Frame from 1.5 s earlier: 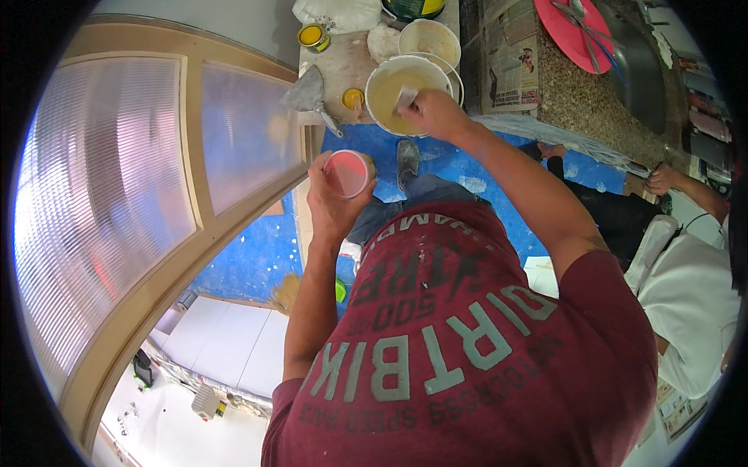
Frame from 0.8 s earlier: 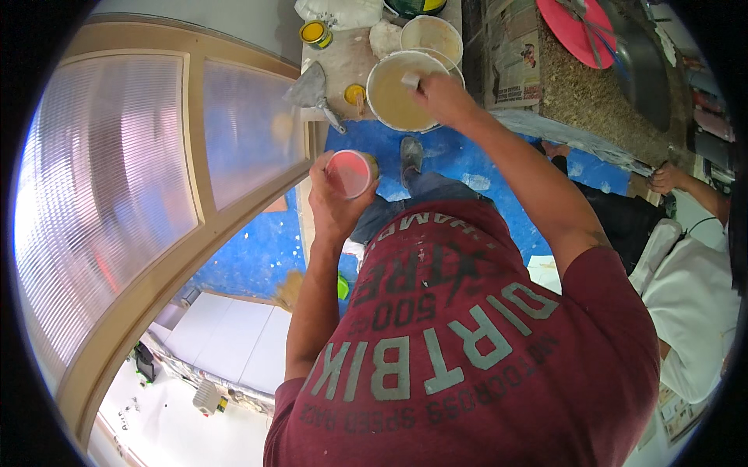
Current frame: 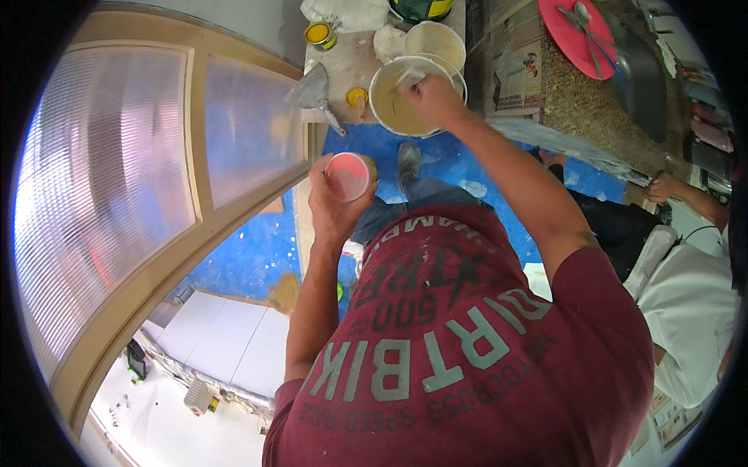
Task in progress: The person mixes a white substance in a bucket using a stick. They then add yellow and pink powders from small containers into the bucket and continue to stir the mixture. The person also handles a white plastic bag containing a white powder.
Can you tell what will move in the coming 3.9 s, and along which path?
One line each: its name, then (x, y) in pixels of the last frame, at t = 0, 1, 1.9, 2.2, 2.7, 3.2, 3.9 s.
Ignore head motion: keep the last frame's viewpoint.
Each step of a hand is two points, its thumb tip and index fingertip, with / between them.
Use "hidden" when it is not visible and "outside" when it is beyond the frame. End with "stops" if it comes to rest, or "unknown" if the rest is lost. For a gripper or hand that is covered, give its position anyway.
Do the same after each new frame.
wooden stirring stick: (408, 82) (421, 94) (410, 96) (418, 96) (460, 54) (465, 37) (469, 39)
right hand: (404, 92)/(414, 91) (411, 101)/(423, 94) (411, 100)/(419, 95) (415, 101)/(421, 93) (470, 44)/(469, 52) (488, 19)/(483, 31) (497, 23)/(489, 33)

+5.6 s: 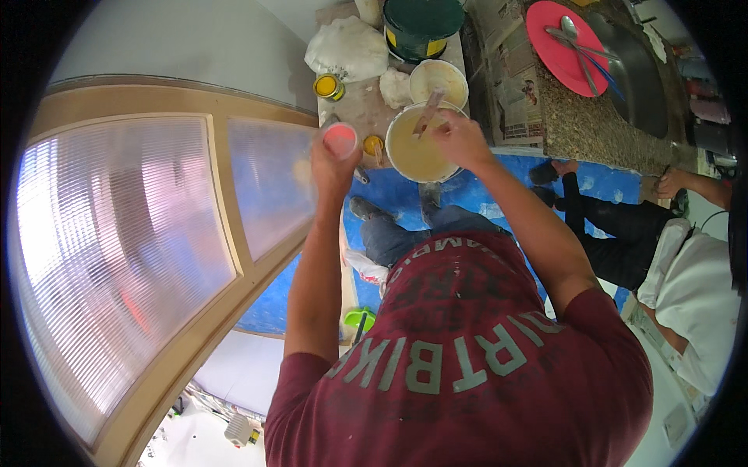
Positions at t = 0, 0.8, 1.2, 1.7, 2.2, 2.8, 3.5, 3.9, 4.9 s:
small container with pink top: (339, 141) (357, 114) stops
left hand: (360, 150)/(328, 131) (340, 114)/(314, 100) (338, 107)/(317, 86) (325, 84)/(315, 66) (332, 41)/(331, 38) (329, 46)/(332, 47) (310, 41)/(317, 40) (329, 58)/(326, 54) (348, 75)/(346, 72)
right hand: (434, 128)/(440, 117) (500, 269)/(497, 275) (473, 256)/(478, 258) (353, 150)/(362, 137) (345, 43)/(344, 41) (343, 43)/(349, 42) (363, 18)/(359, 23) (350, 34)/(350, 32) (346, 23)/(352, 27)

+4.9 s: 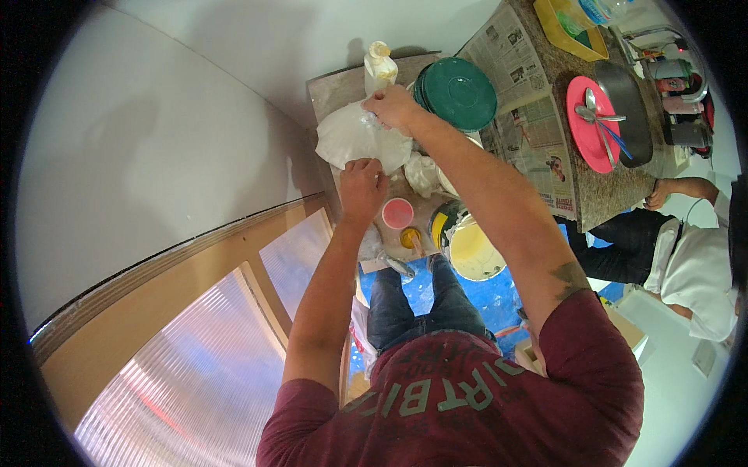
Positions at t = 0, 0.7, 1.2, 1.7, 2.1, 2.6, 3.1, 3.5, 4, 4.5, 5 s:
wooden stirring stick: (485, 218) (485, 218) (485, 218) (485, 218) (485, 218) (485, 218) (485, 218) (485, 218) (485, 218) (484, 224) (472, 249)
white plastic bag of powder: (362, 137) (358, 138) (362, 138) (357, 137) (361, 146) (360, 146) (366, 145) (364, 146) (375, 148) stops
left hand: (380, 173)/(378, 170) (380, 163)/(380, 153) (371, 143)/(367, 132) (322, 120)/(325, 123) (335, 122)/(341, 121) (320, 129)/(327, 121) (330, 120)/(338, 112) (331, 114)/(331, 106) (399, 193)/(379, 171) (495, 228)/(487, 211) (483, 253)/(474, 233)
right hand: (363, 105)/(368, 108) (392, 141)/(395, 142) (395, 150)/(394, 146) (392, 136)/(393, 124) (355, 149)/(354, 130) (357, 140)/(353, 126) (368, 111)/(361, 114) (381, 106)/(374, 117) (494, 210)/(483, 221) (498, 220)/(488, 220) (470, 231)/(468, 215)

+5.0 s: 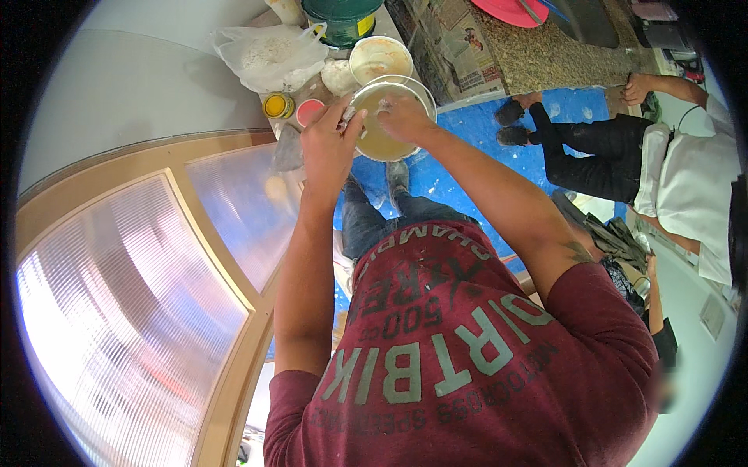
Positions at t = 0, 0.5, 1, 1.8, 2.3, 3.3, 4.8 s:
wooden stirring stick: (351, 113) (350, 113) (352, 93) (352, 93) (352, 93) (352, 93) (361, 95)
left hand: (363, 115)/(349, 97) (369, 116)/(332, 81) (241, 83)/(220, 82) (214, 64)/(221, 62) (220, 57)/(225, 57) (248, 121)/(244, 117) (347, 137)/(346, 133)
right hand: (383, 115)/(383, 103) (395, 115)/(395, 97) (309, 11)/(316, 2) (271, 67)/(274, 54) (257, 51)/(266, 47) outside/(331, 2) (360, 112)/(374, 104)

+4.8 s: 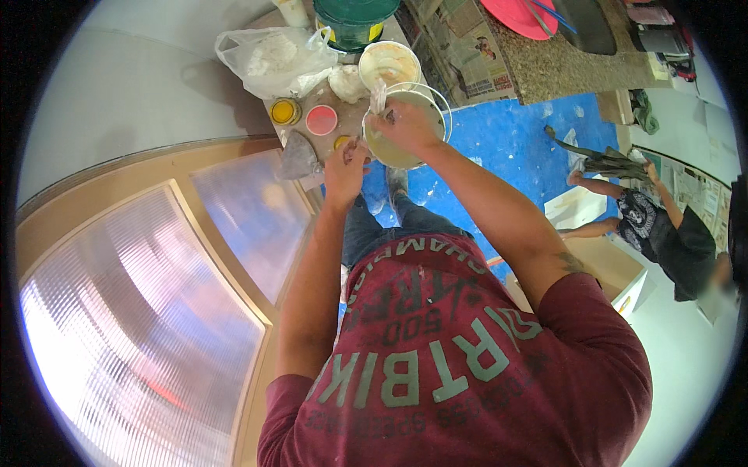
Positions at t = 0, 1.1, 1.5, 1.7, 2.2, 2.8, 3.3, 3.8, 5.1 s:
wooden stirring stick: (378, 103) (402, 128) (408, 110) (407, 123) (401, 137) (405, 133) (399, 137) (404, 114) (403, 112)
left hand: (363, 145)/(359, 141) (374, 153)/(369, 145) stops
right hand: (376, 120)/(387, 112) (397, 134)/(396, 121) (396, 126)/(391, 114) (399, 133)/(396, 122) (394, 140)/(393, 127) (400, 133)/(400, 125) (394, 143)/(394, 129) (393, 135)/(390, 120) (396, 124)/(397, 111)

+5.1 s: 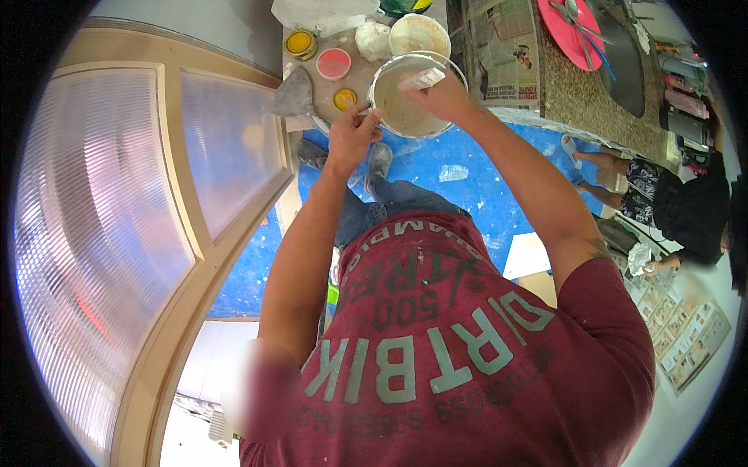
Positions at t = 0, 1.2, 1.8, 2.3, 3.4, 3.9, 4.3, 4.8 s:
wooden stirring stick: (423, 81) (421, 100) (431, 89) (410, 104) (415, 101) (415, 96) (428, 82) (421, 93)
right hand: (410, 92)/(415, 81) (406, 106)/(414, 95) (412, 98)/(414, 86) (405, 103)/(408, 89) (406, 107)/(409, 98) (403, 104)/(407, 93) (406, 92)/(411, 81) (399, 100)/(401, 90)

